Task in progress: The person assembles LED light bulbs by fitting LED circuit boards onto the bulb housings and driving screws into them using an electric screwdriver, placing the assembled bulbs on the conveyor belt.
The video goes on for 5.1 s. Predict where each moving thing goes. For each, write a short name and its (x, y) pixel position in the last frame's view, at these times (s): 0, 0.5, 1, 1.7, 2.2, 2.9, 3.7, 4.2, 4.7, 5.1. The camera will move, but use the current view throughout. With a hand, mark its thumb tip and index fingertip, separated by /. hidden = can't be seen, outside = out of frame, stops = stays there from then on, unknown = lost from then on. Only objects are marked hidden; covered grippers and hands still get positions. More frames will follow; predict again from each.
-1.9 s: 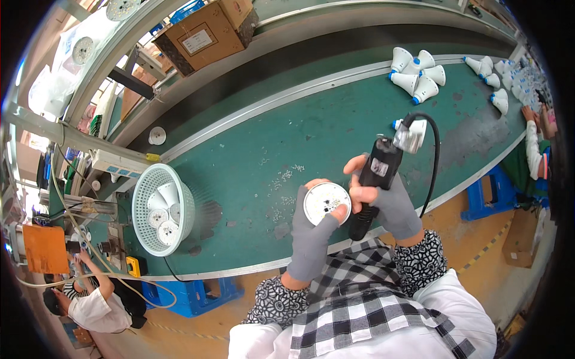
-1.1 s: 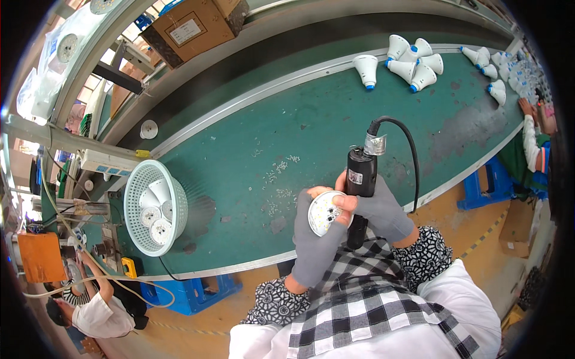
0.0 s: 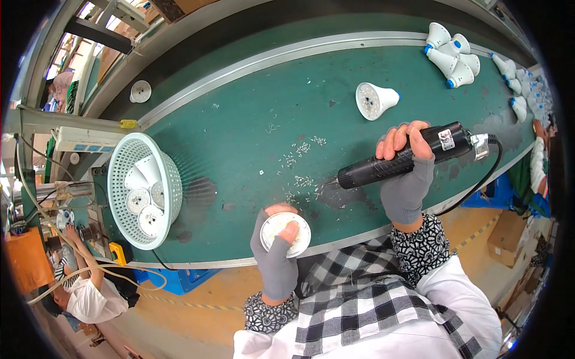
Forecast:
black electric screwdriver: (404, 157) (435, 171) (457, 189) (455, 187) (455, 188) (467, 196) (465, 215) (457, 216) (458, 233) (463, 224)
white LED bulb with blue base: (285, 234) (321, 250) (339, 255) (343, 246) (345, 246) (349, 246) (339, 227) (344, 228) (344, 227) (346, 223)
left hand: (289, 227)/(288, 214) (334, 248)/(335, 221) (356, 257)/(360, 222) (354, 245)/(356, 215) (351, 245)/(359, 215) (349, 246)/(363, 215) (349, 221)/(346, 207) (355, 225)/(350, 210) (351, 223)/(347, 207) (353, 225)/(352, 206)
right hand: (415, 135)/(410, 131) (469, 145)/(458, 141) (501, 179)/(486, 165) (495, 169)/(483, 156) (494, 177)/(481, 162) (486, 217)/(476, 179) (509, 221)/(497, 193) (497, 224)/(486, 198) (489, 258)/(486, 217) (478, 249)/(477, 209)

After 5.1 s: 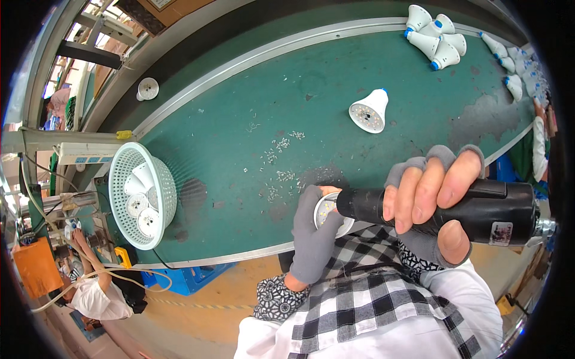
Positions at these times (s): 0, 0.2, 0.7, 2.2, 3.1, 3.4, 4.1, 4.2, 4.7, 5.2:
black electric screwdriver: (436, 210) (438, 206) (353, 180) (382, 148) (416, 154) (420, 156) (426, 219) (425, 218) (424, 215) (412, 212)
white LED bulb with blue base: (331, 215) (330, 211) (309, 194) (293, 230) (324, 237) (324, 238) (311, 222) (312, 222) (316, 220) (312, 214)
left hand: (338, 216)/(337, 197) (337, 210)/(336, 191) (305, 198)/(302, 168) (307, 229)/(294, 206) (332, 237)/(335, 209) (338, 244)/(337, 217) (326, 220)/(310, 203) (328, 220)/(312, 203) (331, 219)/(315, 203) (327, 214)/(313, 201)
right hand: (453, 239)/(455, 192) (443, 238)/(450, 192) (328, 198)/(324, 165) (403, 115)/(399, 120) (444, 118)/(434, 115) (459, 135)/(444, 121) (463, 250)/(465, 203) (461, 250)/(463, 203) (435, 249)/(447, 203) (406, 244)/(418, 195)

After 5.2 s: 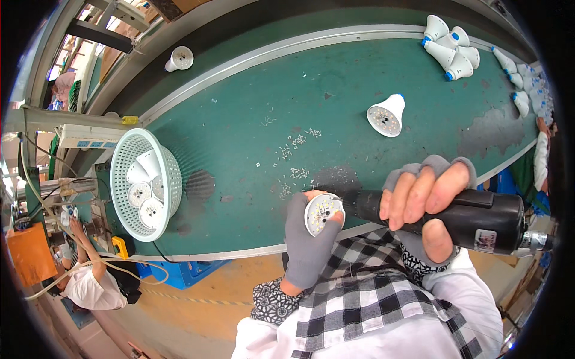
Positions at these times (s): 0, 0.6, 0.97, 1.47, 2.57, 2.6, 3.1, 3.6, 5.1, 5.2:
black electric screwdriver: (436, 215) (363, 118) (361, 114) (417, 144) (434, 158) (435, 158) (451, 165) (453, 206) (459, 209) (465, 205)
white LED bulb with blue base: (323, 215) (287, 221) (287, 220) (325, 218) (330, 225) (331, 225) (329, 232) (326, 217) (343, 219) (342, 218)
left hand: (339, 215)/(325, 202) (302, 220)/(288, 203) (302, 220)/(288, 201) (333, 217)/(331, 186) (340, 223)/(335, 190) (340, 223)/(336, 190) (342, 238)/(344, 204) (343, 221)/(333, 199) (364, 222)/(357, 198) (364, 223)/(356, 198)
right hand: (431, 244)/(440, 199) (357, 98)/(368, 85) (360, 89)/(365, 83) (456, 108)/(443, 112) (472, 128)/(460, 125) (474, 129)/(462, 125) (490, 162)/(472, 136) (502, 213)/(489, 178) (435, 265)/(444, 196) (442, 263)/(449, 187)

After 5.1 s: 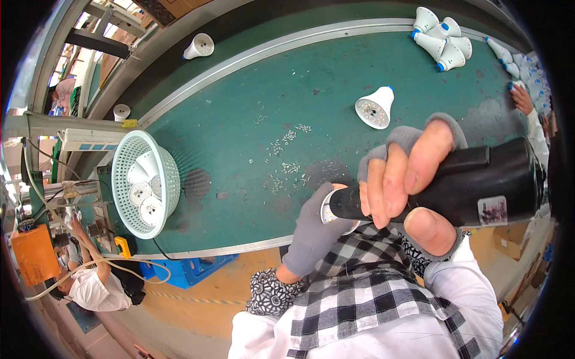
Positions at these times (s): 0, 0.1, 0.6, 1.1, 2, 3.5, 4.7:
black electric screwdriver: (436, 190) (441, 185) (457, 146) (411, 155) (397, 162) (396, 159) (426, 105)
white LED bulb with blue base: (333, 211) (334, 211) (326, 209) (247, 159) (215, 126) (275, 221) outside
left hand: (355, 214)/(347, 190) (355, 214)/(347, 190) (346, 217)/(338, 188) (264, 179)/(233, 137) (215, 130)/(207, 124) (241, 190)/(262, 169) (377, 7)/outside
right hand: (411, 250)/(420, 178) (417, 248)/(425, 168) (499, 117)/(486, 108) (407, 135)/(402, 132) (397, 144)/(391, 144) (399, 134)/(391, 132) (429, 80)/(418, 76)

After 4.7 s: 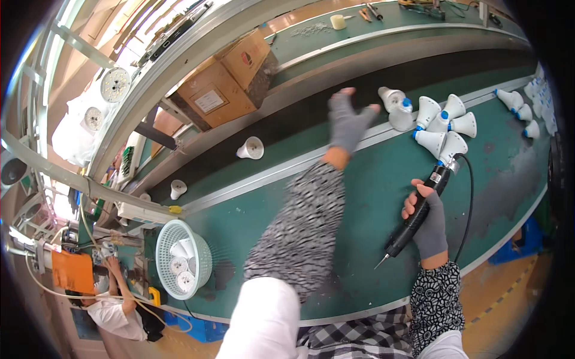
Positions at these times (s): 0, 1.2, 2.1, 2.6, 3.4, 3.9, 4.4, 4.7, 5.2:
black electric screwdriver: (419, 211) (334, 300) (377, 256) (340, 234) (359, 279) (378, 287) (369, 285) (370, 284) (389, 284)
white LED bulb with blue base: (251, 149) (310, 290) (303, 315) (301, 312) (322, 301) (321, 308) (320, 312) (323, 313) (311, 307)
left hand: (375, 109)/(349, 90) (309, 326)/(292, 279) (296, 332)/(307, 299) (309, 335)/(310, 297) (320, 311)/(317, 286) (332, 320)/(319, 293) (332, 323)/(319, 294) (334, 325)/(322, 297) (322, 325)/(310, 290)
right hand: (421, 186)/(413, 181) (310, 308)/(312, 278) (397, 236)/(396, 235) (341, 215)/(346, 210) (376, 266)/(381, 256) (407, 273)/(408, 263) (397, 267)/(398, 260) (398, 266)/(398, 256) (428, 273)/(425, 256)

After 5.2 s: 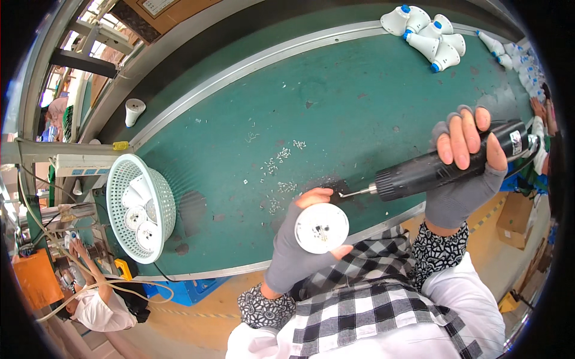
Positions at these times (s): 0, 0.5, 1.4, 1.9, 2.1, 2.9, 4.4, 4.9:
black electric screwdriver: (449, 164) (454, 164) (451, 167) (466, 177) (465, 206) (439, 246) (353, 207) (368, 125)
white LED bulb with blue base: (322, 228) (318, 230) (342, 238) (334, 236) (329, 226) (326, 223) (309, 205) (299, 225)
left hand: (349, 247)/(326, 200) (334, 237)/(325, 205) (347, 238)/(357, 210) (351, 248)/(349, 215) (344, 226)/(338, 206) (334, 217)/(324, 203) (323, 214)/(325, 195) (317, 228)/(312, 205)
right hand: (496, 141)/(486, 124) (495, 136)/(485, 123) (494, 139)/(484, 128) (512, 177)/(504, 148) (514, 210)/(509, 181) (455, 289)/(478, 246) (330, 209)/(330, 187) (370, 102)/(377, 92)

